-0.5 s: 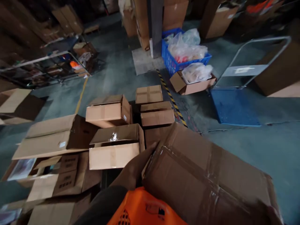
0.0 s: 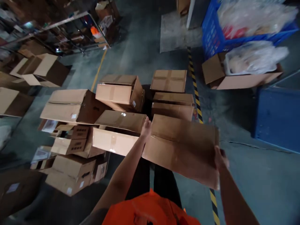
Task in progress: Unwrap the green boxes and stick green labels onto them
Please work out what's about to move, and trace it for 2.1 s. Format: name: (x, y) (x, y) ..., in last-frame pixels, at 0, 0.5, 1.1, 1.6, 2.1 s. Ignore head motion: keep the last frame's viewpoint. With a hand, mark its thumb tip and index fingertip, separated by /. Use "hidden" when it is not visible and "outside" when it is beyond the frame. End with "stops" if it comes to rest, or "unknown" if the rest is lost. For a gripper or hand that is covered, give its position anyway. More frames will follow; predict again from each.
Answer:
taped brown cardboard box: (182, 149) (179, 139) (178, 143) (179, 143) (180, 144)
left hand: (153, 121)/(150, 117) (157, 130)/(154, 123) (162, 118)/(159, 115) (161, 119)/(157, 112) (160, 119)/(156, 111)
right hand: (217, 145)/(215, 149) (207, 136)/(211, 140) (209, 139)/(210, 143) stops

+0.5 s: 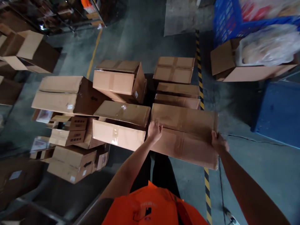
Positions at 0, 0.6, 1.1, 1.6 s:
left hand: (162, 125)/(158, 118) (167, 112)/(163, 109) (165, 113)/(161, 105) (165, 113)/(160, 104)

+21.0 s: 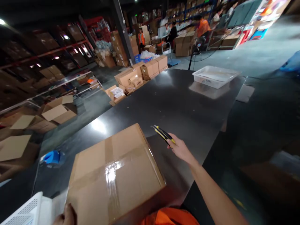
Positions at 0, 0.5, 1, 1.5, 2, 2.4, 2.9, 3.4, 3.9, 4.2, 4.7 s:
taped brown cardboard box: hidden hidden (117, 176) (118, 176) (115, 177) (113, 178) (119, 174) (109, 180) (104, 183) (106, 182) (111, 180)
yellow and black utility knife: (165, 135) (148, 127) (146, 125) (146, 125) (165, 150) (180, 169) (145, 148) (115, 131) (70, 183) (67, 187) (75, 183)
right hand: (166, 140)/(165, 135) (149, 127)/(151, 129) (149, 125)/(150, 127) (147, 125)/(149, 128) (165, 151)/(167, 152) (178, 172)/(181, 171) unknown

